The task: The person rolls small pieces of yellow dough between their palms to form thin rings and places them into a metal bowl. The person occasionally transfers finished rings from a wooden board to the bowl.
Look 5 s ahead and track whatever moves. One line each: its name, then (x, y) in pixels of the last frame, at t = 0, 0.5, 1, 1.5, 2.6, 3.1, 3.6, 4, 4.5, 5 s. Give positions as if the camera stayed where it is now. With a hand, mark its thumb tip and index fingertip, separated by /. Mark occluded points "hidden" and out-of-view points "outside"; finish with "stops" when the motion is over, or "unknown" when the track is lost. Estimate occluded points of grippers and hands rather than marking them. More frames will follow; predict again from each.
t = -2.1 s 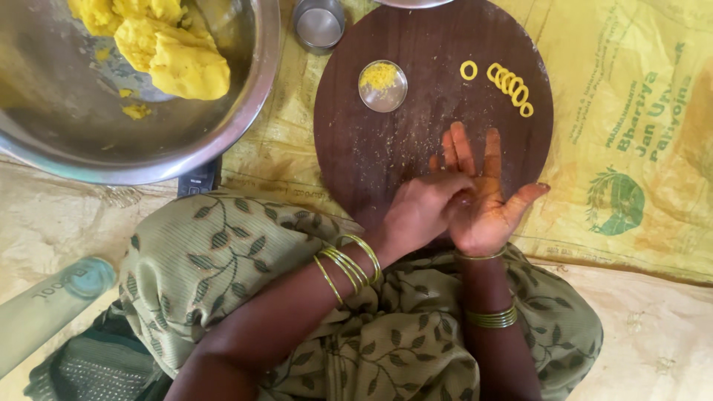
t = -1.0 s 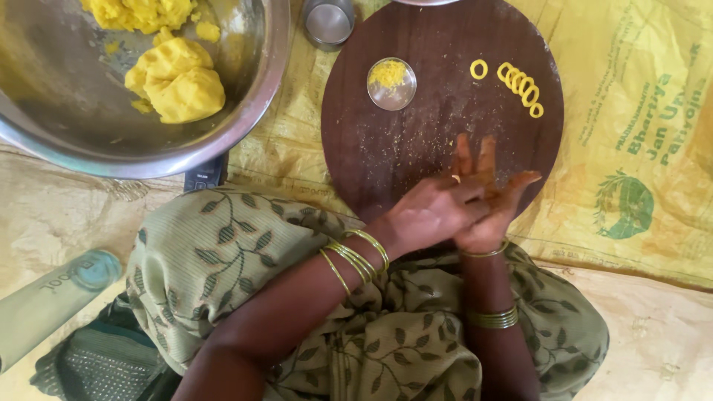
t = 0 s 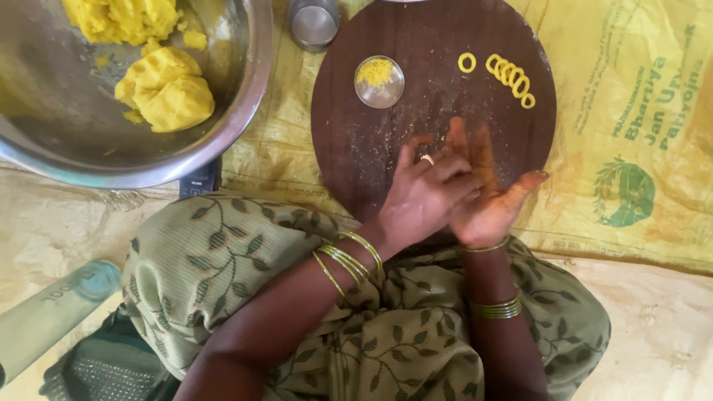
left hand: (469, 196)/(474, 183) (471, 199)/(468, 191) (469, 194)/(469, 183) (468, 190)/(453, 181) (452, 199)/(450, 185) (461, 200)/(457, 191) (469, 202)/(458, 190) (461, 197)/(460, 191) (463, 189)/(458, 182) (458, 200)/(456, 192)
right hand: (544, 175)/(478, 130) (502, 182)/(487, 129) (501, 174)/(469, 129) (585, 184)/(527, 120) (544, 220)/(511, 136) (582, 197)/(522, 128) (576, 200)/(513, 124) (566, 203)/(512, 127) (583, 189)/(521, 126) (545, 213)/(521, 136)

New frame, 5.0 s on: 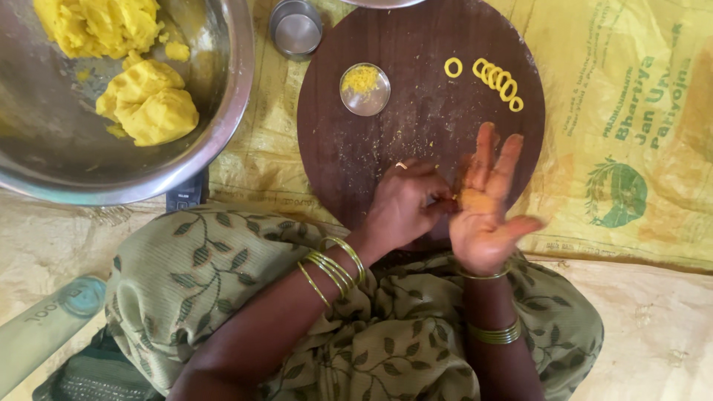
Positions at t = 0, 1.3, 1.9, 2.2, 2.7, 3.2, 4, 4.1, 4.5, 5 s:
left hand: (449, 207)/(446, 199) (453, 192)/(446, 183) (441, 194)/(443, 188) (447, 204)/(446, 197) (449, 197)/(445, 187) (450, 200)/(445, 192) (445, 195)/(451, 185) (448, 194)/(452, 183) (460, 199)/(460, 185) (455, 204)/(446, 188)
right hand: (534, 220)/(509, 142) (533, 192)/(486, 132) (545, 196)/(473, 137) (536, 193)/(472, 138) (534, 190)/(467, 132) (540, 191)/(473, 134) (540, 201)/(462, 139) (543, 198)/(467, 138) (549, 192)/(472, 132) (517, 198)/(451, 136)

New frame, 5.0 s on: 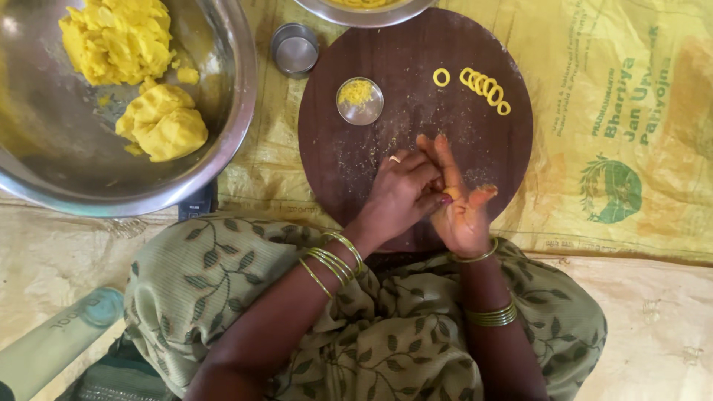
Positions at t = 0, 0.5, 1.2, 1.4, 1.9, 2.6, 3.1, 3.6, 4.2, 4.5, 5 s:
left hand: (446, 201)/(436, 186) (441, 191)/(438, 180) (430, 175)/(422, 175) (436, 188)/(430, 177) (437, 198)/(433, 192) (445, 198)/(442, 183) (433, 175)/(435, 161) (454, 198)/(448, 184) (449, 189)/(445, 177) (443, 189)/(433, 185) (446, 195)/(440, 196)
right hand: (499, 188)/(437, 139) (494, 171)/(430, 143) (552, 178)/(490, 125) (543, 184)/(477, 126) (523, 199)/(468, 133) (510, 187)/(448, 139) (498, 178)/(447, 134) (503, 178)/(451, 144) (522, 178)/(455, 138) (547, 184)/(499, 126) (535, 193)/(490, 128)

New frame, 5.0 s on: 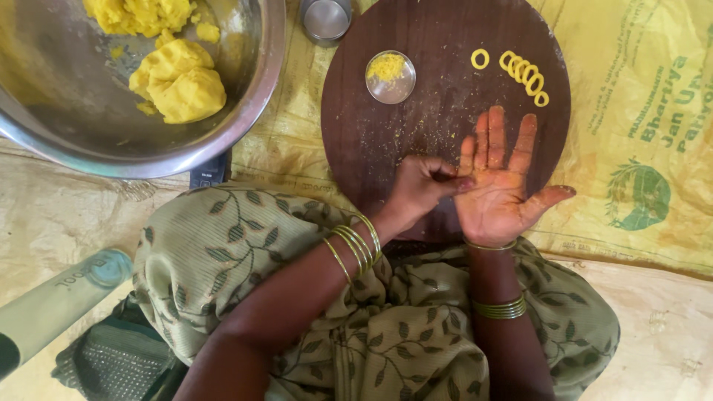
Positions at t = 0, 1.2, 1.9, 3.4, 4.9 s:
left hand: (468, 184)/(461, 184) (455, 177)/(454, 171) (471, 167)/(459, 178) (424, 120)/(455, 128) (464, 230)/(474, 201)
right hand: (572, 191)/(530, 117) (571, 183)/(524, 116) (528, 211)/(516, 129) (548, 161)/(494, 134) (483, 198)/(593, 188)

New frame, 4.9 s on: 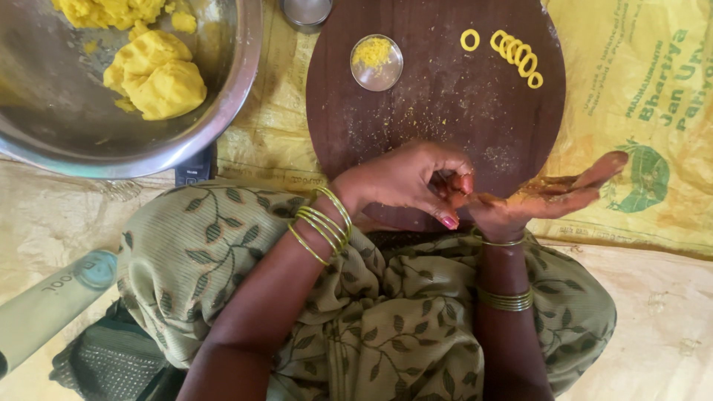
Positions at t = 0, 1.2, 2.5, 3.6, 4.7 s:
left hand: (456, 225)/(466, 194) (458, 222)/(460, 197) (458, 201)/(450, 180) (429, 131)/(434, 106) (322, 61)/(335, 41)
right hand: (477, 190)/(592, 179) (458, 182)/(581, 152) (447, 181)/(565, 137) (517, 150)/(535, 109) (406, 162)/(402, 131)

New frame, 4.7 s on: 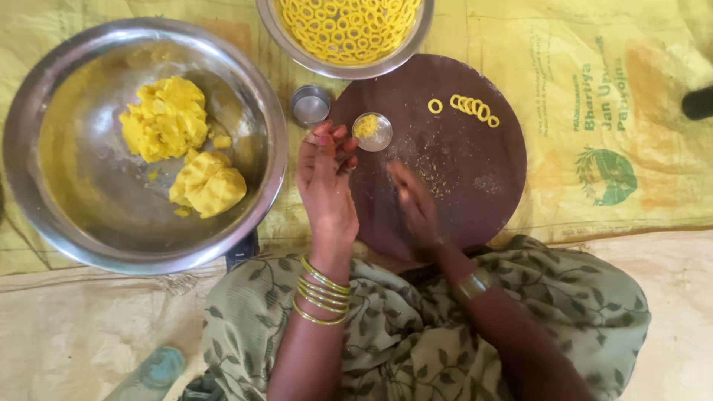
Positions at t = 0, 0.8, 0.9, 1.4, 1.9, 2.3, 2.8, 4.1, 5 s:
left hand: (324, 134)/(328, 122) (310, 132)/(327, 121) (311, 133)/(327, 120) (325, 142)/(345, 132) (313, 143)/(329, 138) (300, 147)/(322, 140) (306, 137)/(329, 131) (297, 148)/(322, 143) (384, 148)/(334, 102)
right hand: (401, 199)/(391, 178) (453, 184)/(442, 219) (444, 201)/(442, 224) (465, 209)/(471, 227) (538, 161)/(506, 154) (542, 176)/(516, 155) (495, 152)/(491, 140) (435, 152)/(442, 111) (428, 178)/(435, 135)

